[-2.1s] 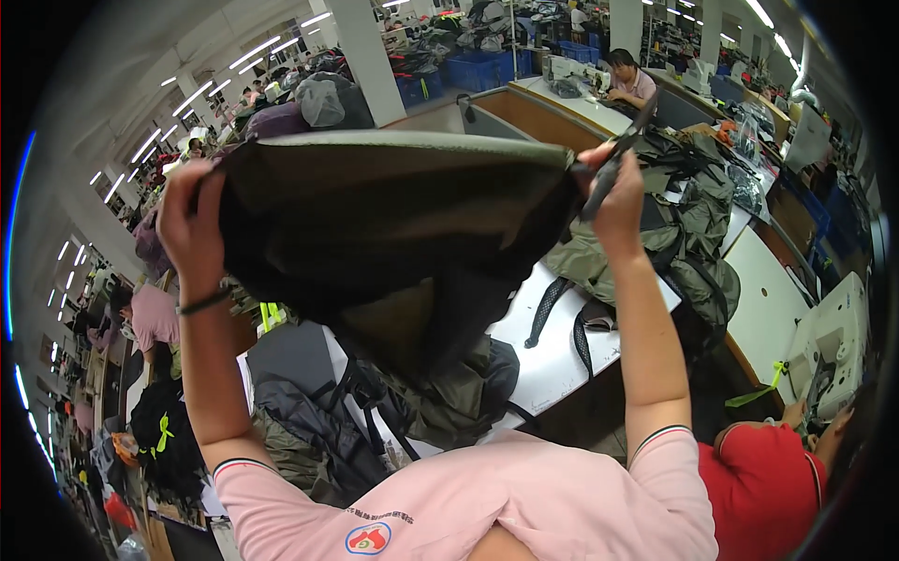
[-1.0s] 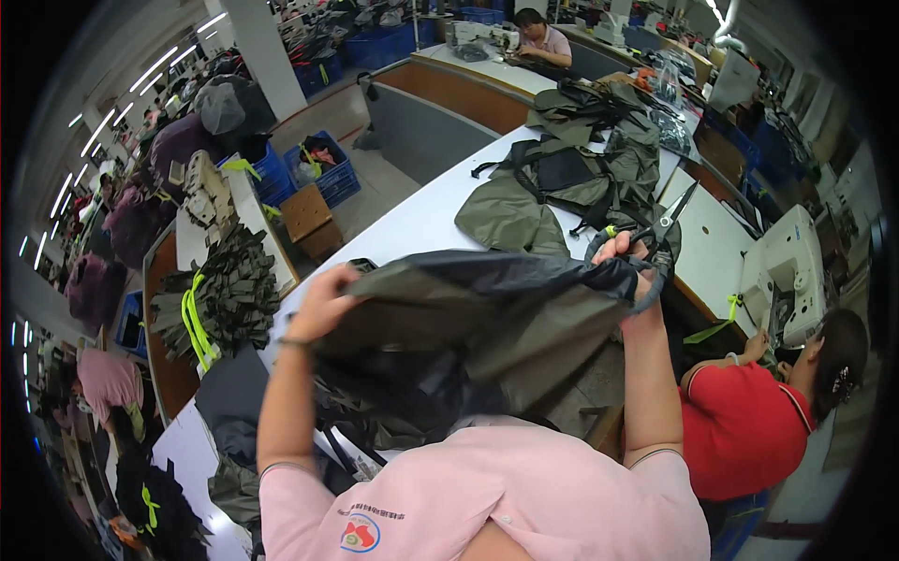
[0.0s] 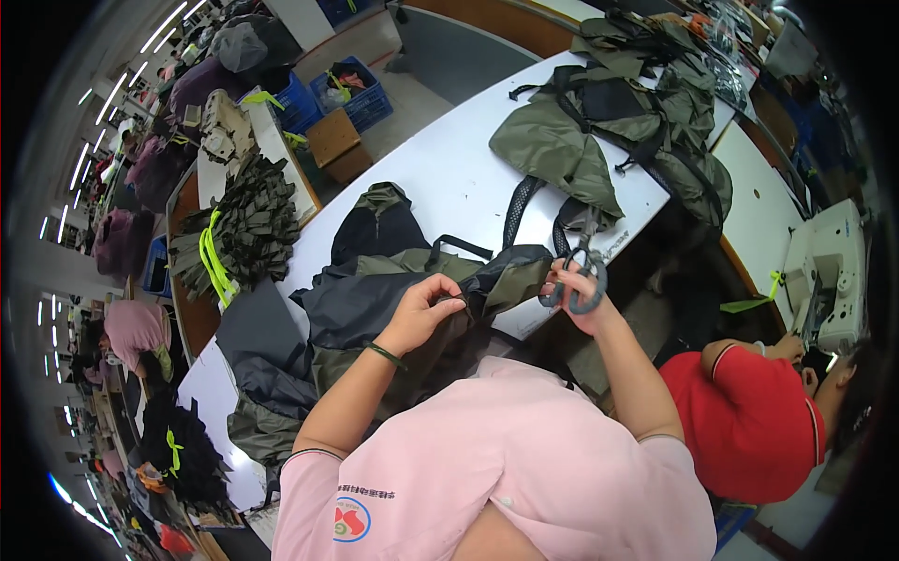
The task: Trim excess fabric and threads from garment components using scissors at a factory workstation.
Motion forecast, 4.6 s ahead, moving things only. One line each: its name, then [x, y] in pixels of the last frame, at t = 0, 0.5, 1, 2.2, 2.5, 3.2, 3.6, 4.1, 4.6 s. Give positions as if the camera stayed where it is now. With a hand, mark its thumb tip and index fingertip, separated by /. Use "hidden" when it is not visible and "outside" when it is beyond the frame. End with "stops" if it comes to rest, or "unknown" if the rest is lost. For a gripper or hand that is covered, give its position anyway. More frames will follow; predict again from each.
grey-handled scissors: [582, 258] [610, 280] [537, 294] [472, 330] [452, 335] [523, 297] [624, 220] [508, 279] [511, 270]
olive and black fabric panel: [414, 316] [470, 336] [451, 350] [409, 363] [405, 369] [414, 351] [389, 334] [388, 289] [400, 286]
left hand: [464, 306]/[460, 301] [461, 325]/[458, 321] [468, 340]/[462, 340] [401, 353]/[401, 347] [405, 353]/[403, 347] [379, 343]/[378, 338] [259, 303]/[261, 292] [453, 308]/[453, 295] [451, 287]/[448, 282]
right hand: [559, 278]/[555, 270] [590, 309]/[605, 291] [522, 328]/[530, 310] [480, 351]/[494, 316] [462, 362]/[479, 324] [512, 330]/[530, 302] [601, 301]/[606, 256] [504, 295]/[514, 274] [511, 291]/[514, 271]

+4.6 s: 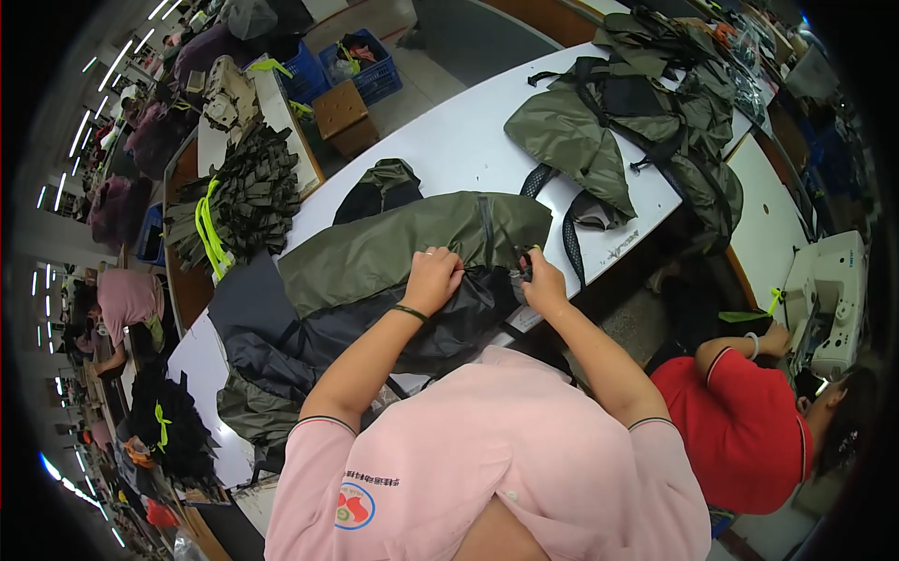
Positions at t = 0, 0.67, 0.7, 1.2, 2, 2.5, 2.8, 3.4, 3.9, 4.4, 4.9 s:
grey-handled scissors: [524, 261] [522, 272] [521, 273] [542, 302] [541, 306] [534, 304] [547, 306] [545, 311] [550, 309] [542, 307] [559, 304]
olive and black fabric panel: [407, 269] [397, 285] [396, 286] [400, 294] [400, 295] [401, 294] [401, 293] [405, 292] [409, 292] [405, 305] [404, 304]
left hand: [461, 275]/[459, 269] [486, 298]/[482, 282] [494, 304]/[491, 287] [489, 306]/[485, 295] [493, 313]/[486, 303] [494, 315]/[488, 304] [494, 314]/[491, 304] [496, 315]/[494, 305] [504, 317]/[499, 308] [424, 321]/[420, 296] [370, 323]/[367, 314]
right hand: [523, 283]/[528, 262] [500, 293]/[509, 281] [498, 296]/[508, 284] [549, 335]/[574, 303] [547, 333]/[573, 309] [546, 332]/[570, 302] [552, 332]/[575, 308] [551, 341]/[575, 315] [562, 336]/[581, 312] [533, 321]/[540, 301] [552, 321]/[558, 307]

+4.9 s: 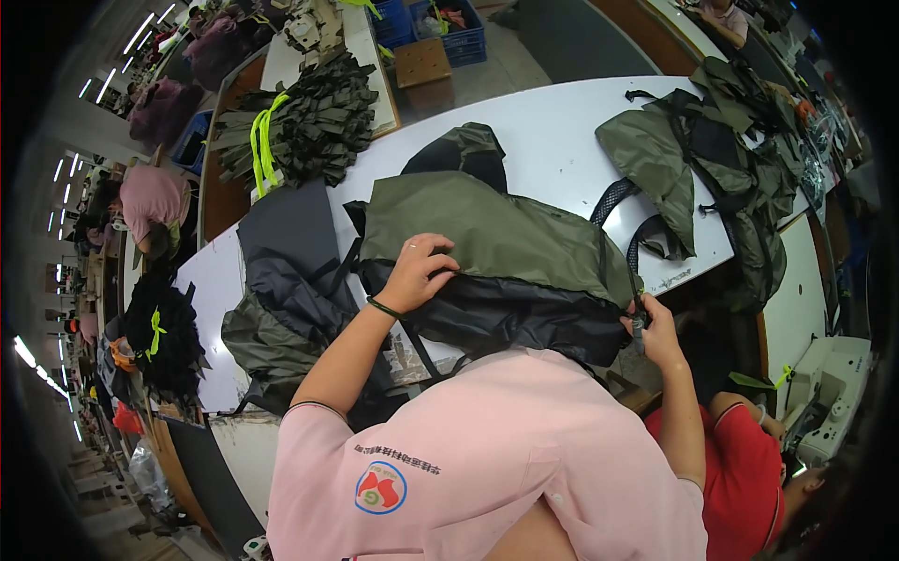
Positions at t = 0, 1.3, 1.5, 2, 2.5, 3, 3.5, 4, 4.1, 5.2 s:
grey-handled scissors: [638, 309] [564, 311] [597, 305] [588, 263] [532, 302] [597, 304] [711, 89] [656, 229] [649, 249] [675, 268]
olive and black fabric panel: [492, 266] [511, 283] [508, 281] [256, 321] [262, 331] stops
olive and black fabric panel: hidden [428, 216] [428, 216] [428, 216] [425, 312] [439, 334] [381, 208] [499, 246] [512, 233] [512, 233]
left hand: [451, 276]/[452, 266] [500, 296]/[499, 288] [470, 288]/[467, 282] [175, 379]/[173, 380] [358, 340]/[350, 316] [448, 348]/[442, 315] [168, 205]/[144, 199] [510, 394]/[525, 363] [530, 334]/[535, 315] [484, 316]/[483, 293]
right hand: [627, 323]/[636, 311] [560, 335]/[591, 306] [582, 311]/[612, 293] [578, 281]/[592, 272] [521, 337]/[533, 307] [563, 320]/[581, 302] [612, 127]/[649, 104] [646, 241]/[648, 224] [644, 261]/[649, 248] [672, 294]/[680, 280]

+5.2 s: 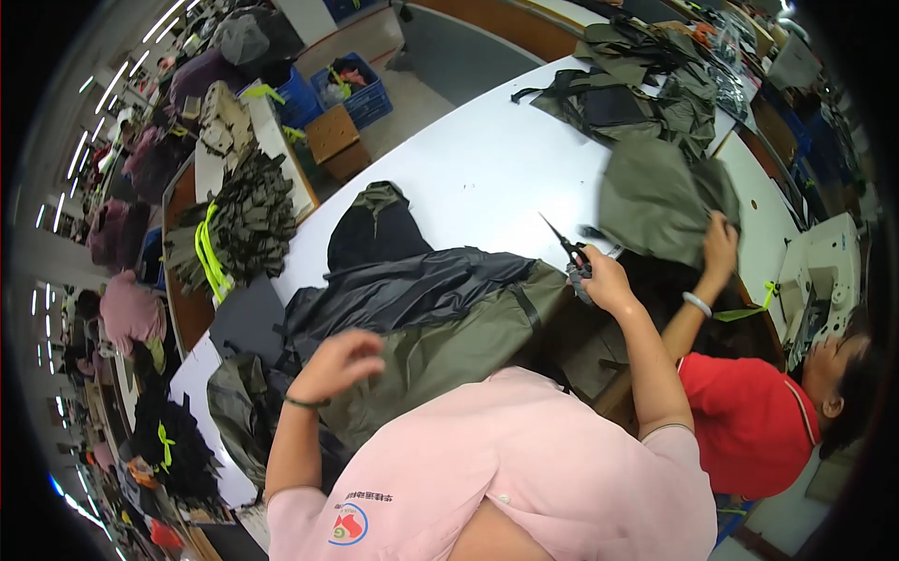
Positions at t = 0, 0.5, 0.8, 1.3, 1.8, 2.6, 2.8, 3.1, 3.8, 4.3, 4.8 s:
grey-handled scissors: [575, 257] [534, 272] [562, 257] [438, 326] [438, 327] [516, 301] [509, 282] [534, 301] [515, 326] [518, 329] [516, 319]
olive and black fabric panel: [428, 323] [417, 345] [419, 346] [391, 364] [384, 366] [389, 298] [398, 300] [397, 303] [389, 320] [387, 325] [378, 332]
left hand: [382, 368]/[378, 349] [383, 327]/[378, 324] [378, 338]/[378, 335] [383, 334]/[385, 331] [382, 340]/[384, 336] [461, 312]/[464, 291] [461, 294]/[467, 282] [453, 302]/[450, 303] [462, 335]/[461, 330] [461, 340]/[461, 336] [433, 347]/[432, 327]
right hand: [581, 282]/[584, 266] [535, 292]/[540, 278] [553, 278]/[563, 266] [447, 353]/[461, 316] [444, 352]/[457, 319] [496, 315]/[515, 311] [488, 291]/[502, 293] [517, 319]/[532, 313] [520, 354]/[539, 326] [528, 347]/[546, 322] [502, 341]/[514, 322]

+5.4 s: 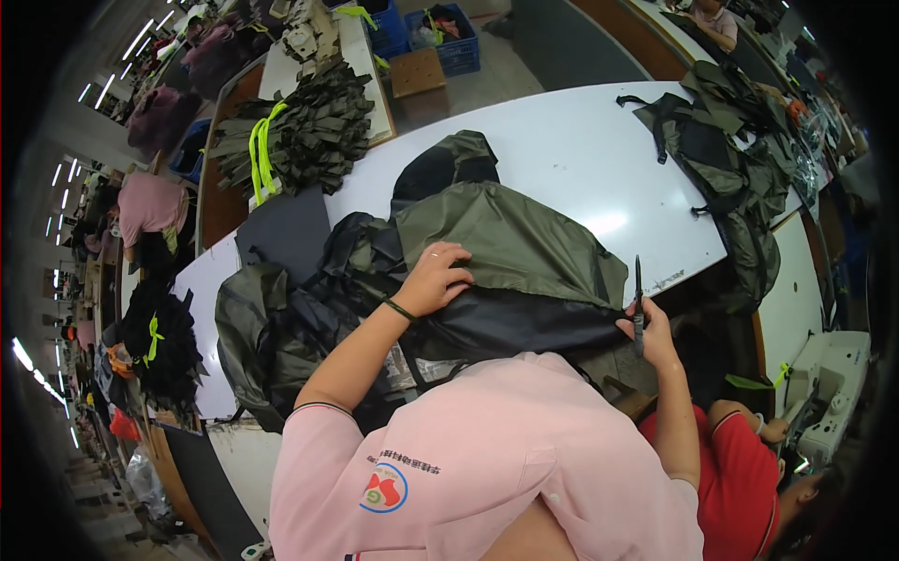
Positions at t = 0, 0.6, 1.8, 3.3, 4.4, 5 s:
grey-handled scissors: [639, 311] [557, 316] [642, 258] [626, 196] [562, 290] [572, 307]
olive and black fabric panel: [506, 273] [512, 291] [430, 290] [252, 351] stops
olive and black fabric panel: hidden hidden hidden [494, 286] [490, 318] [505, 333]
left hand: [464, 286]/[469, 277] [490, 305]/[490, 300] [265, 282]/[271, 272] [477, 266]/[482, 252] [504, 295]/[501, 284] [520, 312]/[517, 301]
right hand: [621, 325]/[635, 316] [555, 339]/[582, 307] [617, 266]/[638, 266] [580, 236]/[602, 212] [562, 320]/[592, 291] [573, 338]/[611, 313]

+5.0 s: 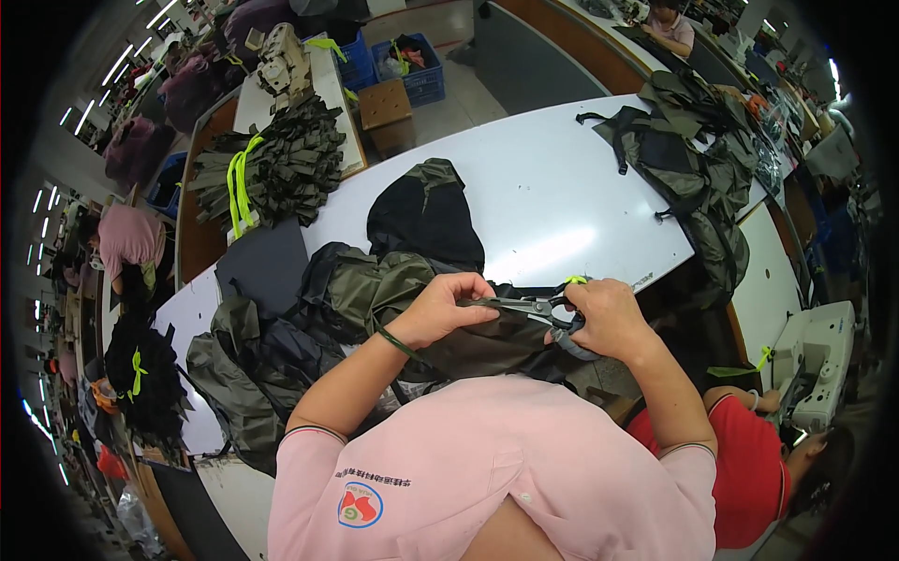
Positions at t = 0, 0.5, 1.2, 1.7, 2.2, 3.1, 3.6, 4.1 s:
grey-handled scissors: [545, 309] [548, 316] [583, 299] [625, 305] [609, 298] [599, 319] [574, 300] [503, 309]
olive and black fabric panel: [485, 337] [488, 341] [489, 329] [504, 320] [473, 308] [483, 325] [468, 335] [455, 341]
left hand: [497, 316]/[493, 307] [500, 320]/[497, 313] [465, 284]/[470, 277] [425, 299]/[427, 288] [370, 314]/[372, 299] [433, 352]/[428, 338] [439, 318]/[440, 309] [445, 323]/[447, 313]
right hand: [549, 338]/[582, 311] [550, 348]/[582, 316] [556, 324]/[570, 308] [609, 321]/[620, 306] [602, 311]/[609, 298] [606, 333]/[599, 311] [571, 321]/[590, 300] [511, 336]/[531, 300]

